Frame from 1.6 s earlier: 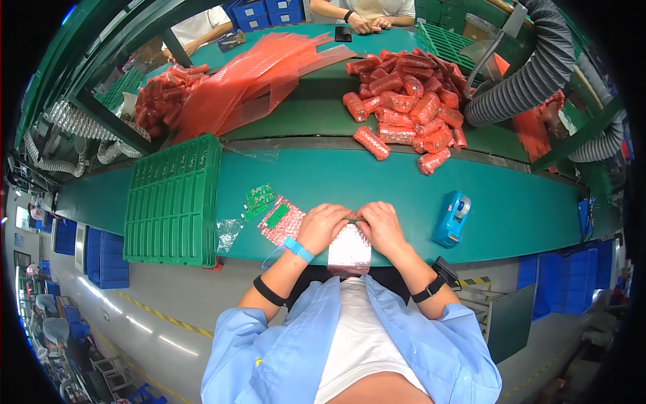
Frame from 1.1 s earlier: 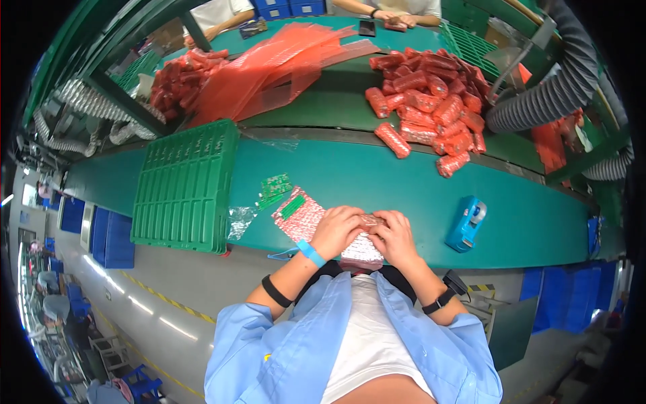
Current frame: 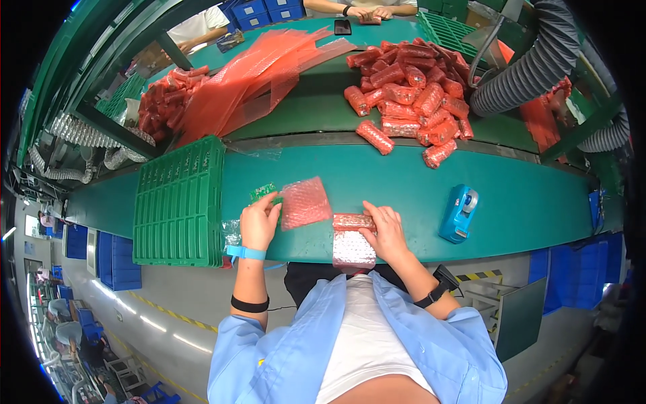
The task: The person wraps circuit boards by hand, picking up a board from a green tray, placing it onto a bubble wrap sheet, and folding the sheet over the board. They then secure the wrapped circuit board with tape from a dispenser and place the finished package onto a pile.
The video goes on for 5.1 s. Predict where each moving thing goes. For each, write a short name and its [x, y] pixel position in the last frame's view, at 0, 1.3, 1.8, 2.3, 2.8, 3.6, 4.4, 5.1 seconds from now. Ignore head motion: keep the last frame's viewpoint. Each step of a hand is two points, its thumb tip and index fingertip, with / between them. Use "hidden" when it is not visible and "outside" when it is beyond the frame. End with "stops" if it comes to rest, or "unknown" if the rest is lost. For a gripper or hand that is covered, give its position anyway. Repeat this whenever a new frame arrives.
small green circuit board: [262, 191] [262, 191] [262, 191] [262, 191] [262, 191] [288, 196] [355, 216] [356, 221]
left hand: [271, 212]/[268, 205] [334, 224]/[334, 210] [334, 229]/[334, 219] [340, 230]/[341, 217] [342, 232]/[342, 222] [281, 201]/[280, 189] [343, 227]/[342, 209] [347, 241]/[345, 220]
right hand: [352, 237]/[356, 207] [350, 238]/[352, 217] [354, 236]/[354, 218] [357, 233]/[355, 221] [352, 239]/[353, 229] [355, 234]/[356, 218] [355, 236]/[361, 205] [352, 236]/[349, 221]

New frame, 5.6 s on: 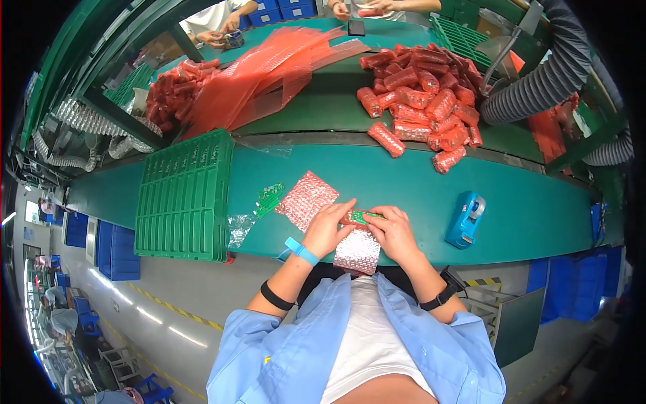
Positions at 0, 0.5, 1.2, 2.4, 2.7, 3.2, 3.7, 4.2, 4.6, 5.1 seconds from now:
small green circuit board: [270, 192] [270, 192] [270, 192] [274, 188] [360, 223] [360, 224] [358, 223] [365, 224] [363, 227] [360, 234]
left hand: [344, 231]/[345, 206] [345, 232]/[346, 221] [347, 233]/[347, 219] [267, 195]/[263, 187] [341, 225]/[340, 218] [351, 223]/[346, 220] [348, 239]/[339, 214] [349, 249]/[350, 221] [348, 239]/[353, 222] [351, 242]/[354, 212]
right hand: [360, 233]/[356, 222] [362, 235]/[359, 218] [364, 240]/[359, 223] [360, 243]/[362, 220] [359, 243]/[368, 207] [358, 244]/[363, 214] [358, 241]/[358, 231] [361, 243]/[361, 235] [363, 236]/[363, 224] [363, 240]/[360, 221]

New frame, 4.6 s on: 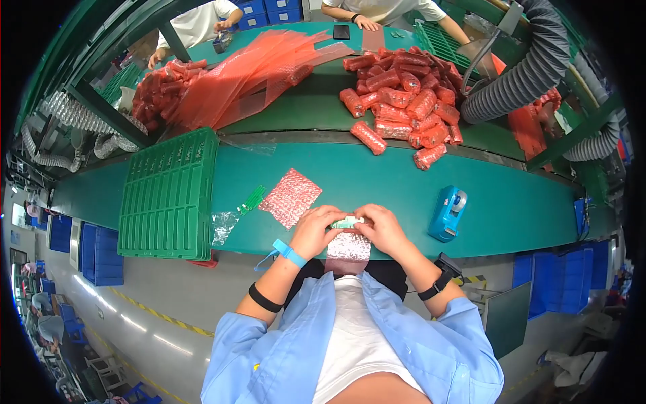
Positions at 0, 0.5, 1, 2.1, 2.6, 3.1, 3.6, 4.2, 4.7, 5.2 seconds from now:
small green circuit board: [255, 195] [255, 195] [255, 195] [255, 195] [255, 195] [255, 192] [351, 225] [352, 225] [357, 232] hidden
left hand: [332, 235]/[336, 219] [334, 238]/[337, 208] [333, 229]/[336, 212] [336, 237]/[336, 214] [335, 240]/[333, 227] [243, 202]/[238, 197] [328, 224]/[325, 220] [338, 224]/[337, 217] [342, 234]/[341, 224] [333, 237]/[338, 215]
right hand: [346, 233]/[347, 221] [346, 237]/[343, 218] [348, 234]/[348, 226] [351, 232]/[354, 222] [348, 240]/[346, 231] [352, 242]/[348, 234] [350, 238]/[356, 208] [350, 239]/[349, 220] stops

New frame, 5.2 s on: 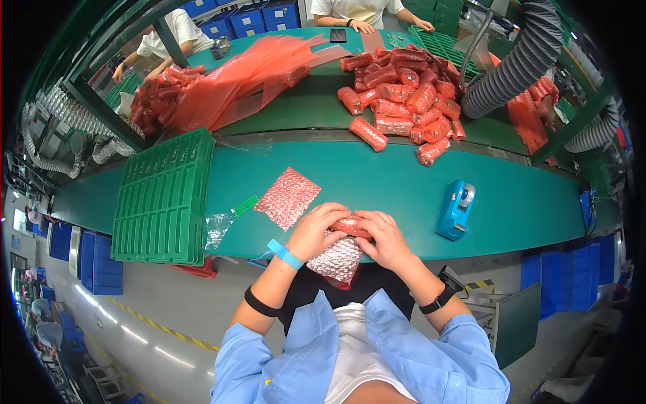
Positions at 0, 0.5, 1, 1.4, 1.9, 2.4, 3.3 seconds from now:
small green circuit board: [245, 205] [245, 205] [245, 205] [246, 204] [344, 247] [340, 254] hidden
left hand: [333, 240]/[338, 216] [329, 246]/[334, 218] [293, 225]/[286, 206] [241, 216]/[235, 210] [326, 259]/[328, 256] [322, 266]/[326, 263] [331, 262]/[331, 254]
right hand: [350, 244]/[348, 225] [345, 250]/[339, 231] [349, 248]/[346, 227] [347, 248]/[343, 227] [346, 248]/[343, 226] [347, 249]/[344, 230] [344, 261]/[337, 247]

